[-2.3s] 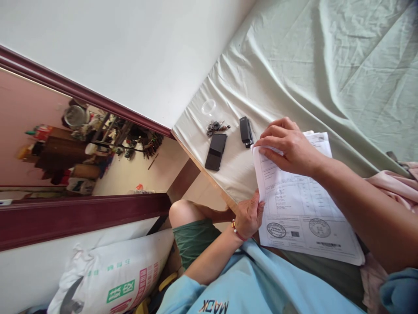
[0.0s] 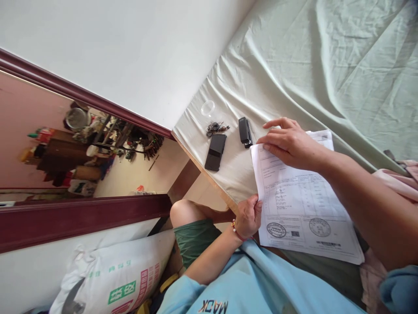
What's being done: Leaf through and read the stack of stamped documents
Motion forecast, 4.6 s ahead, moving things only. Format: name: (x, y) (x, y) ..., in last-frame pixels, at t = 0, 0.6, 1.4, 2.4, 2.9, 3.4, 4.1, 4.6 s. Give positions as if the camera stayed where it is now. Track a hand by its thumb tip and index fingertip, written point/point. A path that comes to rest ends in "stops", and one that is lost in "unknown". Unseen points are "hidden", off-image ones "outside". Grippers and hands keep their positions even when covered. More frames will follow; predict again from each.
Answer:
stack of stamped white documents: (304, 195) (299, 197) (301, 198) (283, 185) (285, 177) (291, 178) (293, 178) (293, 173)
left hand: (259, 204)/(261, 197) (251, 171)/(256, 169) (252, 173)/(258, 170) (248, 157)/(248, 159) (249, 152)/(247, 150) unknown
right hand: (266, 144)/(256, 146) (255, 151)/(251, 156) (253, 156)/(240, 157) (290, 129)/(290, 130) (283, 133)/(277, 133) (283, 129)/(287, 140) unknown

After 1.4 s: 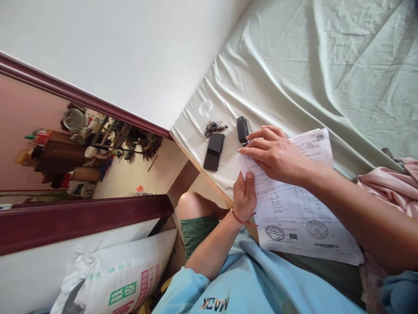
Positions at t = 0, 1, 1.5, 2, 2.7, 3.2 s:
stack of stamped white documents: (299, 197) (281, 184) (284, 176) (289, 177) (292, 177) (292, 172)
left hand: (250, 173)/(256, 169) (247, 156)/(247, 158) (247, 151)/(246, 149) unknown
right hand: (251, 156)/(237, 156) (288, 128)/(288, 128) (281, 131)/(275, 132) (281, 128)/(285, 139) unknown

